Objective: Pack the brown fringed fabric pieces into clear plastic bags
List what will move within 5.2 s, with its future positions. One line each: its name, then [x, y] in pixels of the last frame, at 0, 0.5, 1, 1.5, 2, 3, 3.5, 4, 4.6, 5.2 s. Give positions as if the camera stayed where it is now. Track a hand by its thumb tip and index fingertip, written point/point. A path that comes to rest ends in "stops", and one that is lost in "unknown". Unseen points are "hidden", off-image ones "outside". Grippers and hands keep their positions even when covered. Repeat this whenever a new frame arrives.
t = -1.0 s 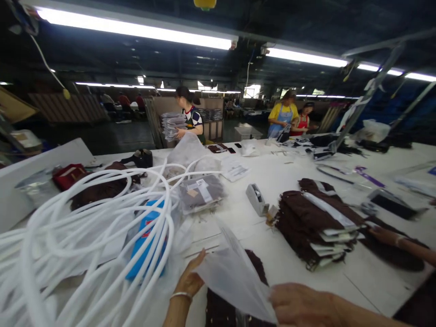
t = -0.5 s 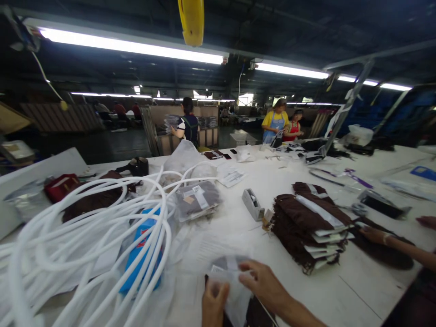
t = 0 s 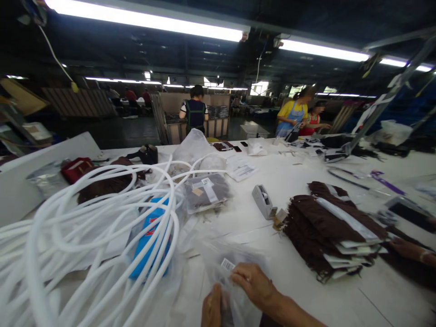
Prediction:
clear plastic bag: [232, 277] [224, 255] [235, 238] [234, 249] [229, 216] [237, 284] [235, 305] [241, 295] [241, 263] [231, 256]
brown fringed fabric bundle: [245, 309] [245, 309] [245, 309] [245, 309] [245, 309] outside outside [242, 312] [240, 268] [231, 259]
right hand: [234, 274]/[236, 285] [239, 240]/[235, 240] [261, 234]/[258, 231] [271, 255]/[268, 255] [262, 213]/[266, 212] [268, 293]/[264, 299] outside outside [262, 298]/[250, 284] [247, 263]/[246, 264]

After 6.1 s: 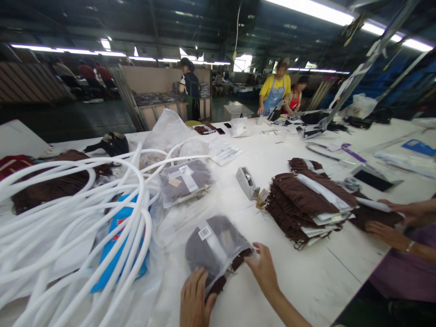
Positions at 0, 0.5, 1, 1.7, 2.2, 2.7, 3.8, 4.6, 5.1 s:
clear plastic bag: [217, 245] [214, 256] [225, 281] [241, 238] [245, 268] [242, 265] [241, 265] [242, 274] [248, 275]
brown fringed fabric bundle: [217, 250] [214, 260] [224, 289] [232, 235] [244, 249] [243, 260] [241, 250] [243, 254] [248, 259]
right hand: [247, 254]/[250, 246] [252, 255]/[255, 263] [272, 242]/[273, 242] [287, 270]/[285, 272] outside [240, 279]/[232, 259] [249, 296]/[249, 299] outside [276, 230]/[281, 241]

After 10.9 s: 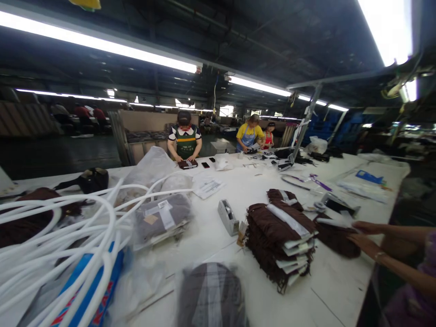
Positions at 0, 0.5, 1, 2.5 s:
clear plastic bag: hidden hidden outside [212, 308]

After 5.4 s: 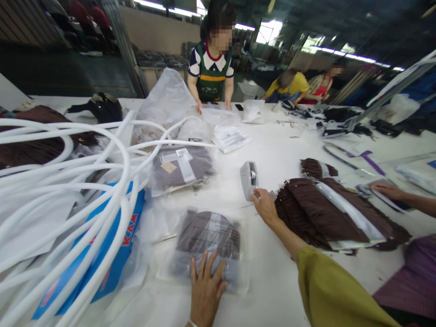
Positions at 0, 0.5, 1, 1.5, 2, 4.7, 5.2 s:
clear plastic bag: [206, 250] [212, 246] [213, 247] [211, 251] [209, 247] [182, 152] [182, 152]
brown fringed fabric bundle: [208, 245] [212, 242] [213, 244] [211, 249] [209, 245] [182, 152] [182, 152]
brown fringed fabric bundle: [335, 209] [335, 209] [335, 209] [335, 209] [335, 209] [325, 204] [342, 217]
left hand: [222, 276]/[226, 262] [187, 256]/[187, 242] [181, 251]/[178, 242] [185, 252]/[179, 246] [182, 252]/[178, 247] [314, 200]/[299, 201] [326, 203]/[310, 196]

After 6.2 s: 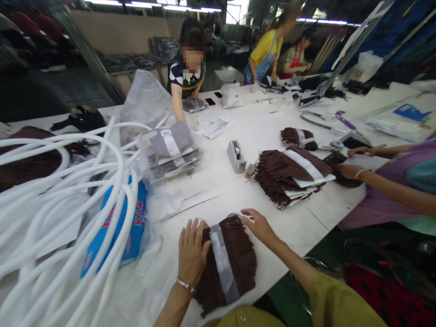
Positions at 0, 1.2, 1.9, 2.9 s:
brown fringed fabric bundle: [225, 262] [224, 266] [233, 209] [237, 207]
left hand: [204, 244]/[202, 226] [204, 251]/[208, 244] [198, 239]/[196, 233] [224, 205]/[222, 210]
right hand: [241, 221]/[239, 216] [215, 256]/[205, 240] [234, 222]/[223, 210] [242, 218]/[245, 207]

